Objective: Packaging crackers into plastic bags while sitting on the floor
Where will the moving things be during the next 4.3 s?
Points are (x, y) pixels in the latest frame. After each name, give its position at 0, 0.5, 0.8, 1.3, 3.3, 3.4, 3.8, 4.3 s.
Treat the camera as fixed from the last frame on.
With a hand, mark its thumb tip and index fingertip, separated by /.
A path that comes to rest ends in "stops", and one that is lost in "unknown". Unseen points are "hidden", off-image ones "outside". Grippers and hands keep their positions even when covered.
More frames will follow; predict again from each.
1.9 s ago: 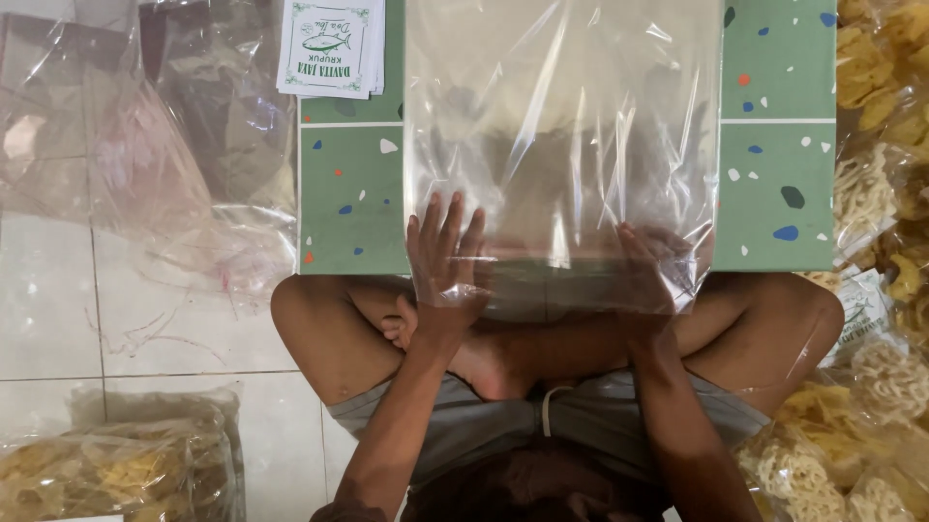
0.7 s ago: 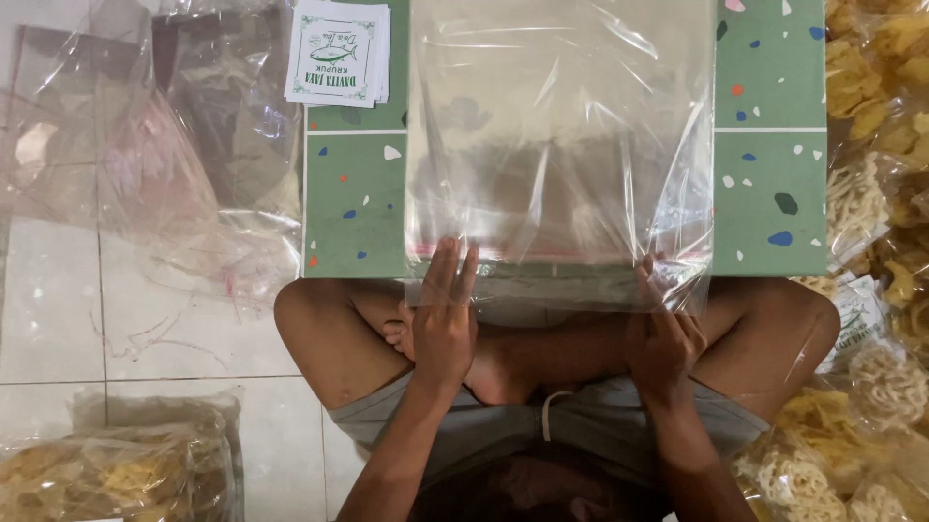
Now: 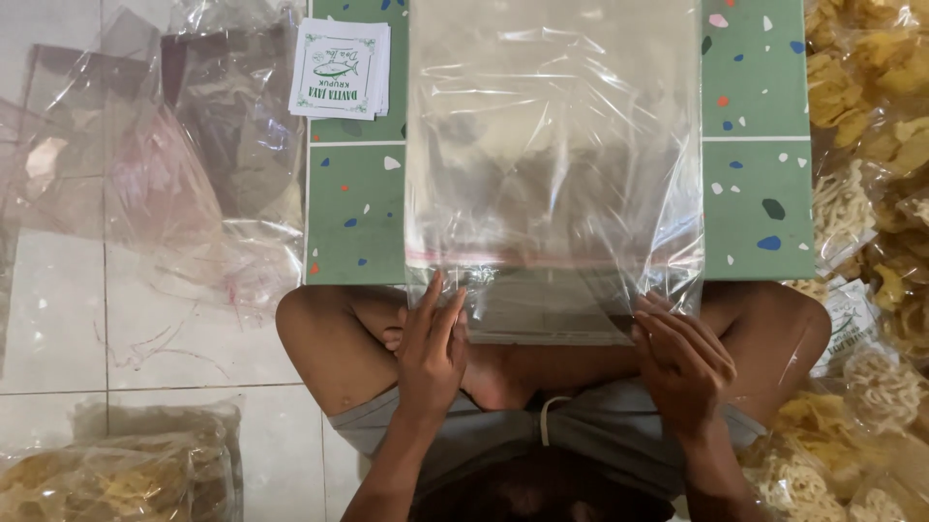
large clear plastic bag: (553, 188) (554, 220) (556, 255) (585, 308) hidden hidden outside (563, 94)
left hand: (458, 314)/(462, 287) (456, 354)/(466, 325) (439, 385)/(458, 356) (441, 425)/(473, 386) unknown
right hand: (630, 317)/(630, 316) (640, 363)/(633, 350) (661, 393)/(650, 379) (756, 423)/(746, 410) unknown

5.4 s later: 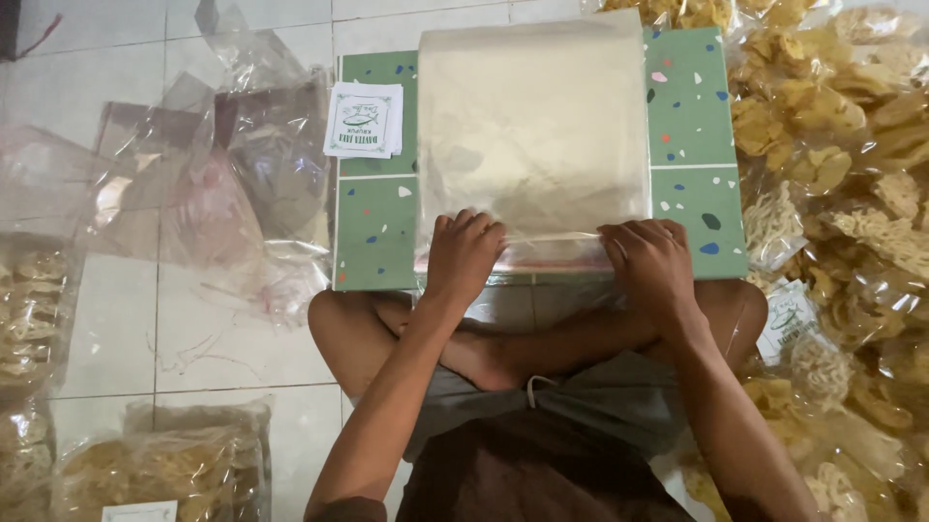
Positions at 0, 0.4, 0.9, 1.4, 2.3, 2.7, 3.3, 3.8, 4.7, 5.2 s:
large clear plastic bag: (533, 145) (536, 152) (540, 158) (561, 186) (555, 194) (561, 186) (558, 195) (579, 187) (604, 191) (602, 192)
left hand: (503, 244)/(497, 239) (515, 250)/(509, 244) (519, 244)/(517, 235) (568, 287)/(564, 256) (573, 321)/(582, 289) (571, 327)/(586, 294) (533, 306)/(566, 276) (532, 306)/(578, 279) (566, 311)/(570, 284) (565, 311)/(569, 280)
right hand: (607, 236)/(603, 234) (565, 274)/(560, 264) (526, 276)/(534, 251) (517, 210)/(534, 169) (511, 122)/(540, 82) (508, 114)/(538, 81) (555, 269)/(554, 217) (576, 335)/(572, 320) outside outside

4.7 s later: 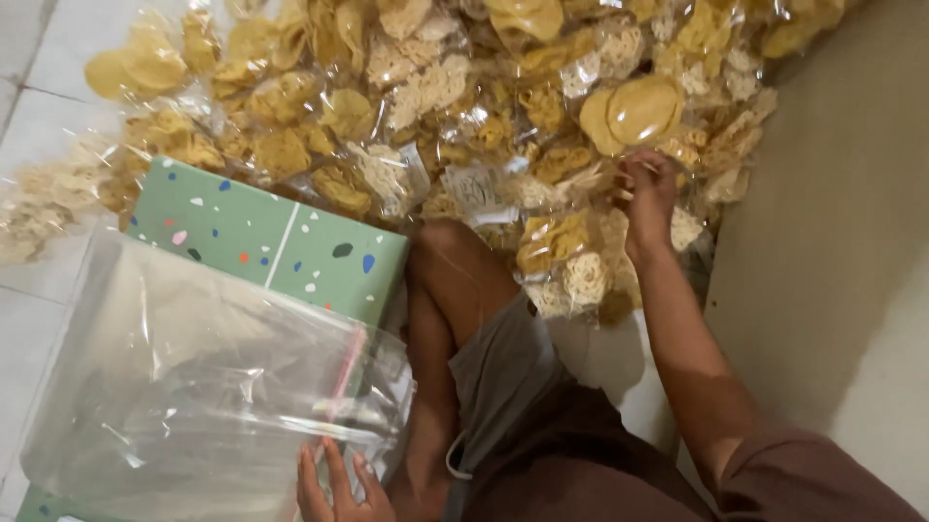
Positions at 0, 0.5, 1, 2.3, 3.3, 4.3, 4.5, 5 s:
large clear plastic bag: (239, 380) (243, 378) (239, 381) (226, 396) (228, 445) (203, 471) (202, 473) (210, 494)
small packet of round yellow crackers: (631, 115) (632, 114) (630, 113) (512, 124) (375, 382) (430, 490) (392, 443) outside
left hand: (354, 455)/(328, 441) (355, 455)/(326, 436) (355, 455)/(327, 437) (361, 466)/(333, 448) (353, 505)/(320, 479) outside/(306, 515) outside outside
right hand: (629, 161)/(636, 157) (626, 132)/(667, 140) (638, 129)/(673, 133) (539, 141)/(575, 117) (375, 346)/(361, 338) (438, 454)/(410, 438) (412, 412)/(392, 382) (327, 502)/(314, 463)

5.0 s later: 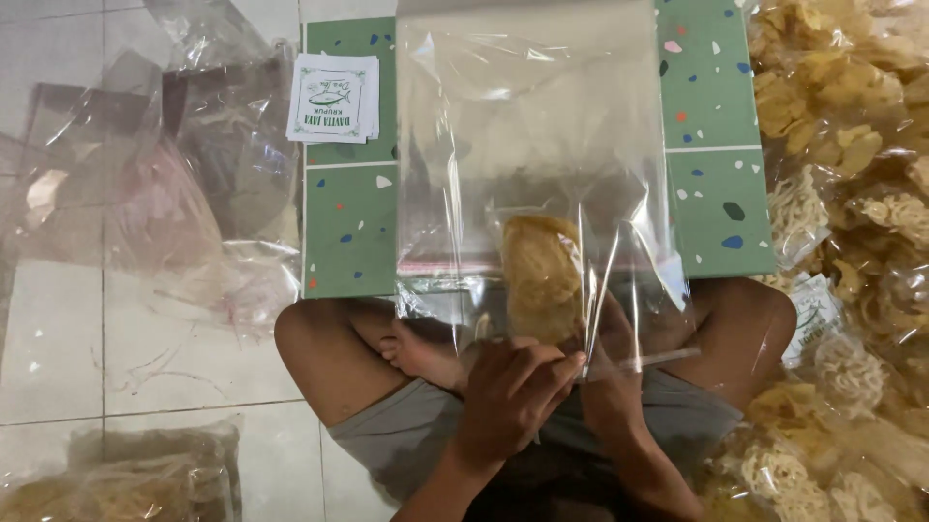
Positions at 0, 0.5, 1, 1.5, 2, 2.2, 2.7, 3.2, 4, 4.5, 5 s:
large clear plastic bag: (555, 203) (552, 237) (550, 254) (568, 240) (577, 226) (593, 232) (584, 224) (579, 223) (571, 230) (556, 213) (562, 203)
small packet of round yellow crackers: (543, 278) (569, 182) (584, 174) (588, 139) (626, 129) (642, 120) (623, 115) (615, 118) (613, 130) (616, 114) (616, 115)
left hand: (578, 368)/(578, 354) (593, 430)/(584, 408) (456, 304)/(432, 281) (484, 313)/(486, 318) (494, 317)/(497, 350) (517, 346)/(518, 373) (499, 318)/(505, 345) (478, 319)/(486, 348) (463, 319)/(479, 339) (441, 305)/(458, 322) (444, 298)/(466, 315)
right hand: (577, 318)/(571, 281) (598, 206)/(600, 220) (577, 218)/(635, 180) (598, 190)/(660, 138) (610, 152)/(653, 151) (628, 142)/(669, 137) (597, 182)/(675, 115) (567, 185)/(578, 146) (563, 180)/(565, 142) (579, 182)/(608, 126) (608, 270)/(596, 233)

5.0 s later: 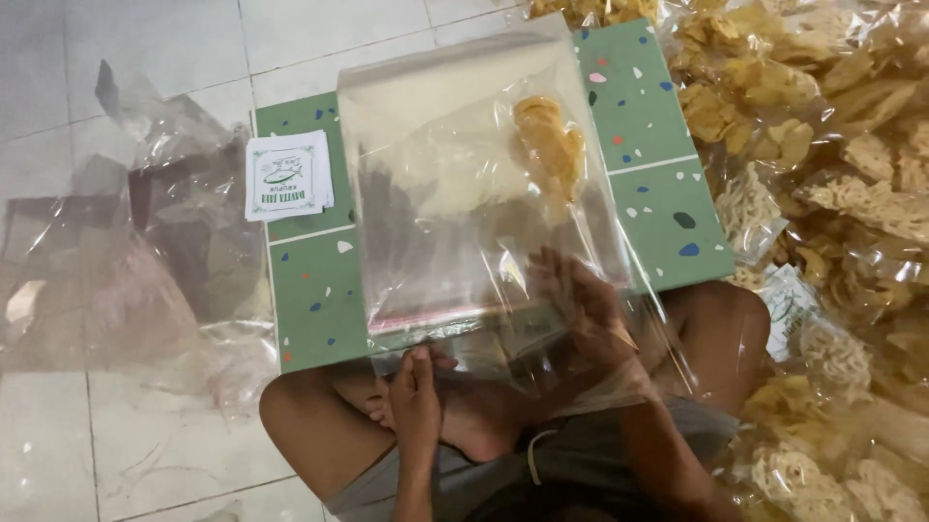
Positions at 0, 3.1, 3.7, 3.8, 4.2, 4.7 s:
large clear plastic bag: (515, 239) (542, 228) (505, 236) stops
small packet of round yellow crackers: hidden (796, 150) (481, 367) (474, 399) (506, 395) (590, 357)
left hand: (418, 348)/(444, 360) (418, 412)/(426, 426) (395, 429)/(413, 354) (418, 413)/(421, 375) (461, 390)/(473, 380) (513, 425)/(484, 378)
right hand: (567, 299)/(550, 264) (845, 259)/(839, 222) (591, 390)/(563, 370) (567, 408)/(562, 400) (543, 390)/(522, 356) (655, 353)/(639, 327)

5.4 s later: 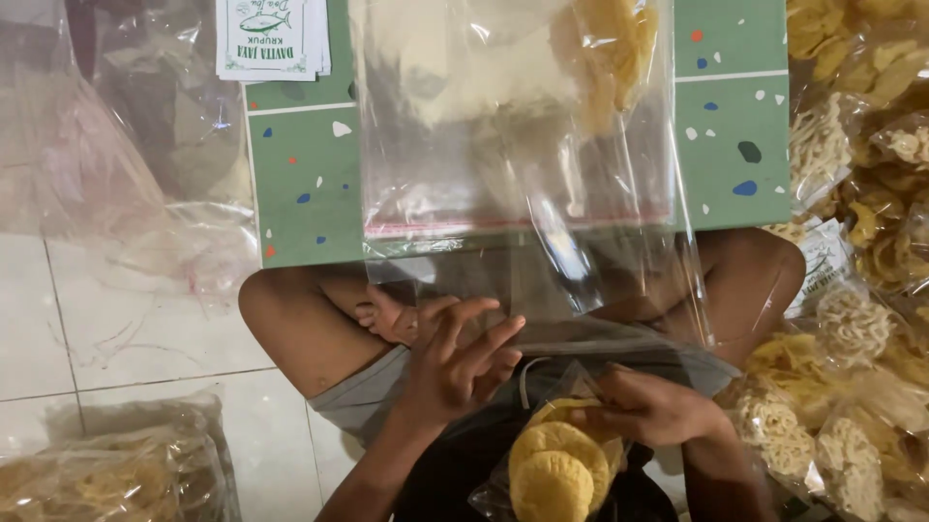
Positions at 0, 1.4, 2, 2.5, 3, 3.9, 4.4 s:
large clear plastic bag: (544, 167) (553, 174) (572, 163) (562, 163) (568, 161) (573, 151) (584, 128)
small packet of round yellow crackers: (560, 464) (565, 73) (546, 39) (557, 41) (564, 59) (563, 43) (580, 1)
left hand: (515, 356)/(517, 322) (540, 366)/(554, 331) (456, 290)/(419, 260) (474, 284)/(477, 286) (463, 280)/(475, 296) (460, 281)/(474, 300) (450, 269)/(455, 290)
right hand: (582, 417)/(625, 417) (566, 143)/(599, 92) (574, 110)/(612, 64) (589, 102)/(623, 68) (616, 156)/(591, 147) (540, 141)/(555, 103) (531, 58)/(551, 4)

